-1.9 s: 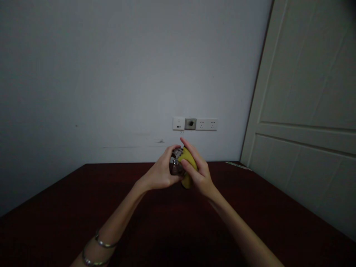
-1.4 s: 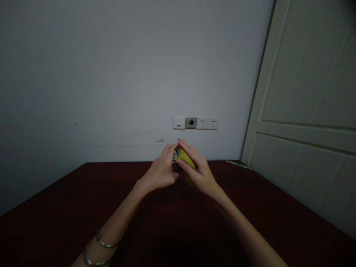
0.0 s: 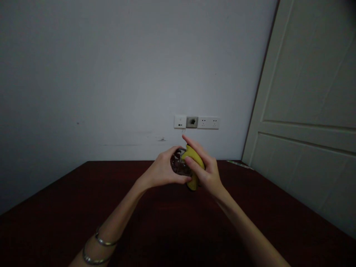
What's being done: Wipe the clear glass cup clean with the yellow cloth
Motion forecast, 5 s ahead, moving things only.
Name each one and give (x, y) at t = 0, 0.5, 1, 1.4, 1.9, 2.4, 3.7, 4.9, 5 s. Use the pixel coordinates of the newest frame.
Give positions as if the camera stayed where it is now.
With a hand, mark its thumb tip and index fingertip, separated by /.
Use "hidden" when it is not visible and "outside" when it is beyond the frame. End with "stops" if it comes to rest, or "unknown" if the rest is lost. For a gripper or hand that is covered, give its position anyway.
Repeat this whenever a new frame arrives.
left hand: (190, 179)/(187, 151) (192, 182)/(190, 154) (189, 176)/(186, 152) (189, 173)/(185, 148) (192, 177)/(188, 156) (190, 179)/(190, 156) (190, 180)/(184, 146) (190, 175)/(187, 144) (190, 174)/(186, 143)
right hand: (186, 157)/(185, 138) (189, 152)/(186, 137) (185, 161)/(182, 140) (185, 162)/(183, 142) (186, 163)/(184, 139) (190, 157)/(188, 136) (190, 152)/(188, 138) (188, 157)/(186, 138) (184, 164)/(182, 142)

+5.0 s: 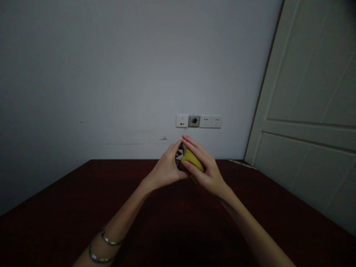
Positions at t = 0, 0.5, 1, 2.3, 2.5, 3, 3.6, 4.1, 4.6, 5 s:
yellow cloth: (193, 161) (188, 163) (197, 163) (196, 162) (196, 162) (196, 162) (200, 164) (195, 162) (193, 166) (195, 166)
left hand: (191, 172)/(188, 141) (186, 165)/(186, 140) (195, 176)/(191, 147) (195, 175)/(185, 139) (193, 171)/(185, 141) (194, 172)/(187, 143) (194, 172)/(188, 143) (187, 156)/(187, 146) (192, 173)/(185, 148) (195, 181)/(189, 147)
right hand: (186, 162)/(183, 140) (181, 165)/(179, 143) (193, 155)/(191, 135) (189, 150)/(189, 134) (189, 155)/(187, 136) (189, 153)/(188, 136) (196, 145)/(191, 135) (181, 166)/(189, 136) (185, 155)/(187, 140) (195, 149)/(190, 137)

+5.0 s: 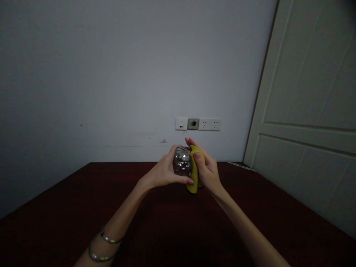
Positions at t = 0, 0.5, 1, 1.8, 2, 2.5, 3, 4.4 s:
clear glass cup: (182, 162) (183, 162) (179, 164) (185, 165) (183, 163) (183, 162) (183, 162) (186, 168)
left hand: (195, 184)/(189, 150) (193, 182)/(189, 148) (182, 175)/(186, 149) (195, 182)/(191, 155) (193, 179)/(189, 155) (196, 178)/(191, 161) (196, 178)/(189, 159) (181, 152)/(194, 161)
right hand: (195, 152)/(189, 140) (188, 156)/(186, 140) (184, 162)/(180, 145) (189, 155)/(186, 141) (185, 162)/(181, 146) (187, 162)/(183, 144) (187, 159)/(184, 144) (191, 156)/(188, 147)

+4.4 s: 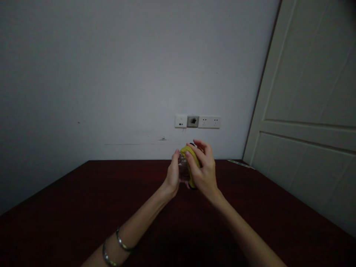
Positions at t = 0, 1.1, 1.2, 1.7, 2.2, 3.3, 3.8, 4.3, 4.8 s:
clear glass cup: (184, 167) (171, 151) (171, 151) (170, 154) (172, 159) (173, 151) (169, 151) (170, 151) (170, 154)
yellow cloth: (191, 162) (176, 159) (175, 159) (180, 160) (185, 155) (177, 158) (181, 155) (181, 155) (188, 160)
left hand: (179, 150)/(192, 159) (164, 139)/(178, 146) (163, 139)/(177, 145) (163, 140)/(176, 147) (167, 144)/(183, 153) (168, 146)/(177, 154) (169, 146)/(175, 148) (165, 146)/(177, 148) (165, 147)/(181, 147)
right hand: (189, 154)/(186, 145) (178, 175)/(169, 167) (178, 175)/(168, 167) (187, 169)/(174, 164) (188, 160)/(181, 154) (177, 175)/(167, 171) (181, 171)/(171, 167) (189, 167)/(178, 159) (192, 154)/(186, 148)

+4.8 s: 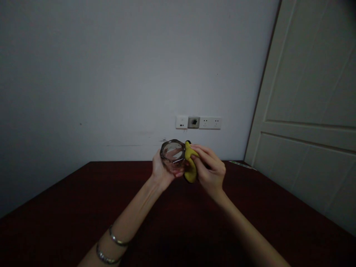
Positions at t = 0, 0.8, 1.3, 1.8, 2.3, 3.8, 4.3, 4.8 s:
clear glass cup: (173, 155) (180, 162) (180, 165) (178, 161) (177, 157) (178, 167) hidden hidden
yellow cloth: (191, 161) (194, 163) (183, 157) (187, 156) (190, 165) (182, 159) stops
left hand: (168, 148)/(184, 148) (174, 147)/(187, 152) (176, 147)/(183, 153) unknown
right hand: (194, 155)/(189, 149) (195, 156)/(191, 150) (190, 166)/(178, 160) (181, 173)/(171, 170) (192, 161)/(188, 153) (183, 163)/(180, 147) (183, 162)/(182, 144) (183, 164)/(184, 143)

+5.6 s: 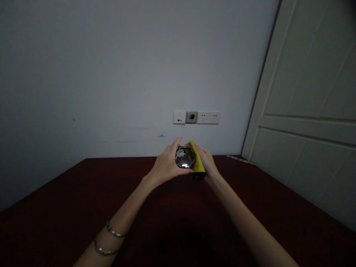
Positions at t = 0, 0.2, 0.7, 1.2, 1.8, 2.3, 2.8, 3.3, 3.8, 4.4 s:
left hand: (192, 173)/(183, 138) (192, 177)/(185, 139) (193, 172)/(179, 143) (195, 168)/(177, 143) (192, 165)/(174, 139) (192, 162)/(180, 142) (193, 164)/(180, 144) (191, 165)/(186, 150) (189, 157)/(189, 149) (193, 161)/(189, 150)
right hand: (193, 144)/(189, 146) (193, 145)/(191, 147) (194, 144)/(186, 149) (195, 147)/(190, 151) (192, 146)/(187, 149) (198, 145)/(190, 146) (197, 144)/(190, 143) (198, 143)/(192, 144) (200, 141)/(193, 141) (199, 141)/(191, 141)

